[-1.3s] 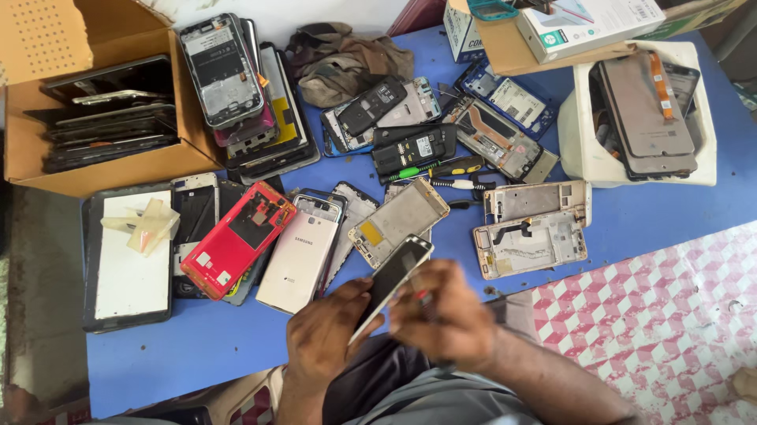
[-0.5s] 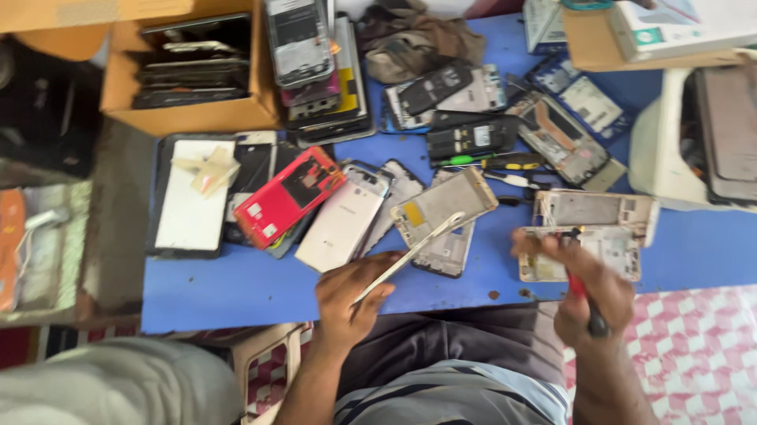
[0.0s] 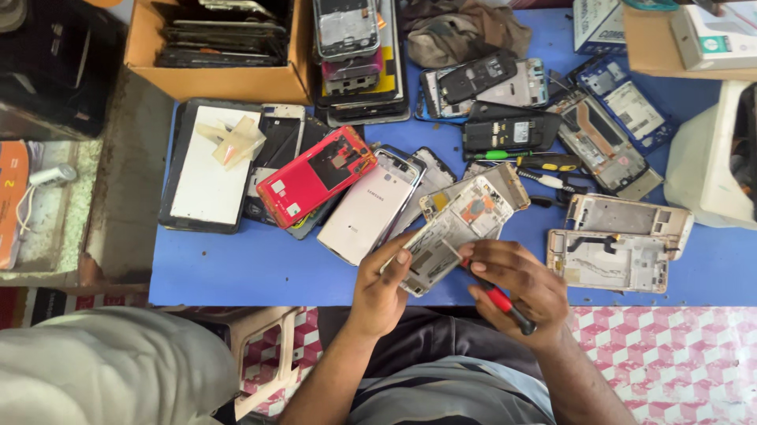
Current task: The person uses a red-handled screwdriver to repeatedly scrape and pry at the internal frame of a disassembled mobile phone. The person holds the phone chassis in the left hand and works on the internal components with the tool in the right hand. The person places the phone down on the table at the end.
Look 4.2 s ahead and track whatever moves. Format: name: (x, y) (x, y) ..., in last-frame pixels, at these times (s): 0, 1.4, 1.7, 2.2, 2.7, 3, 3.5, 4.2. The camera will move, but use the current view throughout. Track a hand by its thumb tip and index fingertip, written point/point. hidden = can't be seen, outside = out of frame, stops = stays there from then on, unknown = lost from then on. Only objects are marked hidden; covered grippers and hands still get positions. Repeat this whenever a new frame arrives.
red-handled screwdriver: (496, 296) (489, 289) (487, 286) (484, 293) (488, 289) (489, 287) (480, 297) (481, 295)
right hand: (468, 284)/(477, 267) (463, 261)/(460, 252) (460, 264)/(456, 253) (455, 267)/(451, 260) stops

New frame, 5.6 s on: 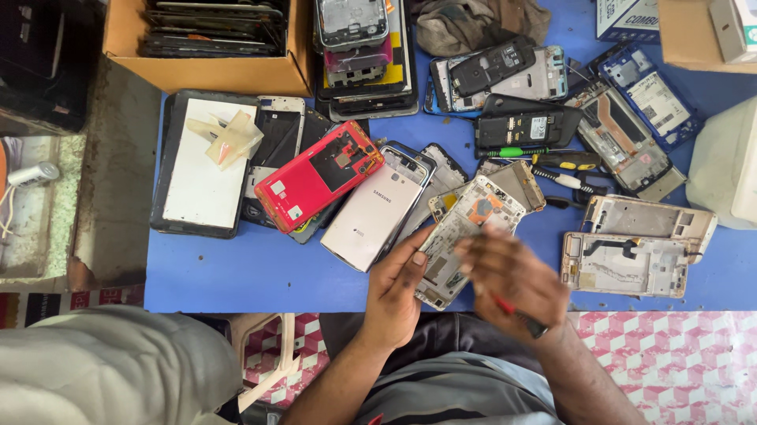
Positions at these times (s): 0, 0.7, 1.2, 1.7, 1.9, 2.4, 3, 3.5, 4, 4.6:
red-handled screwdriver: (503, 305) (503, 302) (495, 312) (495, 311) (495, 311) (502, 303) (485, 310) stops
right hand: (479, 268)/(470, 261) (471, 273)/(464, 271) (472, 278)/(462, 271) (471, 262)/(461, 265) (476, 272)/(468, 266) (473, 273)/(467, 269) (465, 278)/(456, 267) (463, 271)/(459, 281) (464, 284)/(456, 274) (464, 285)/(454, 276)

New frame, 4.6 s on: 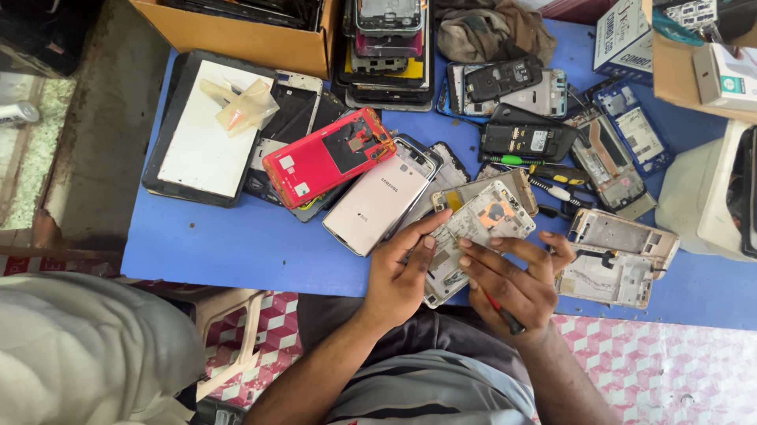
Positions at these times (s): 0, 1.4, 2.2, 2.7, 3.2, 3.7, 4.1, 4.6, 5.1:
red-handled screwdriver: (491, 300) (487, 317) (497, 304) (489, 315) (481, 322) (482, 324) (485, 324) (486, 317) (489, 316)
left hand: (434, 241)/(447, 216) (428, 239)/(445, 214) (425, 236)/(444, 216) (423, 238)/(445, 220) (423, 240)/(446, 222) (393, 242)/(446, 229) (405, 241)/(447, 228) (411, 241)/(446, 229) (413, 239)/(445, 226)
right hand: (469, 276)/(462, 265) (465, 282)/(459, 274) (472, 286)/(463, 274) (467, 292)/(461, 280) (463, 291)/(458, 284) (459, 300)/(453, 289) (460, 300)/(453, 288) (465, 290)/(457, 284) (465, 290)/(457, 284)

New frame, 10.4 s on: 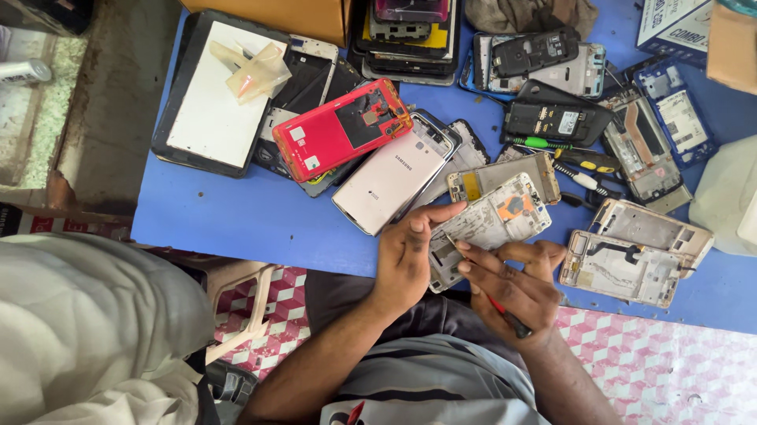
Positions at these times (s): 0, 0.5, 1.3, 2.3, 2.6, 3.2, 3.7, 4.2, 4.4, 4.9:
white and silver phone chassis with orange patch: (483, 231) (485, 233) (486, 229) (484, 226) (485, 225) (487, 226) (488, 226) (489, 226) (490, 226) (498, 228)
red-handled screwdriver: (494, 302) (499, 301) (502, 301) (502, 294) (504, 293) (501, 299) (506, 295) (502, 298) (504, 298) (509, 297)
left hand: (418, 220)/(457, 209) (418, 220)/(458, 210) (423, 218)/(460, 206) (424, 218)/(459, 205) (424, 216)/(460, 203) (424, 215)/(462, 205) (428, 216)/(464, 206) (424, 215)/(462, 207) (426, 218)/(463, 208) (434, 218)/(472, 209)

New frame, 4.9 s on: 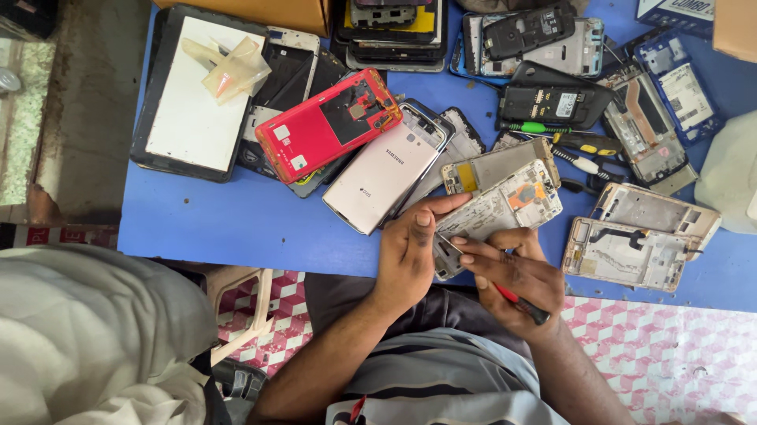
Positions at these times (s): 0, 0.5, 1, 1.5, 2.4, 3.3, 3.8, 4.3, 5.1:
white and silver phone chassis with orange patch: (491, 220) (497, 206) stops
red-handled screwdriver: (504, 290) (518, 277) (513, 270) (511, 271) (514, 271) (515, 269) (514, 269) stops
left hand: (423, 213)/(463, 200) (442, 219)/(468, 185) (438, 208)/(466, 188) (443, 207)/(468, 188) (438, 207)/(464, 188) stops
right hand: (474, 267)/(470, 255) (485, 257)/(486, 244) (481, 246)/(482, 235) (482, 245)/(480, 235) (480, 248)/(478, 236) (484, 248)/(478, 234) (482, 250)/(478, 235) stops

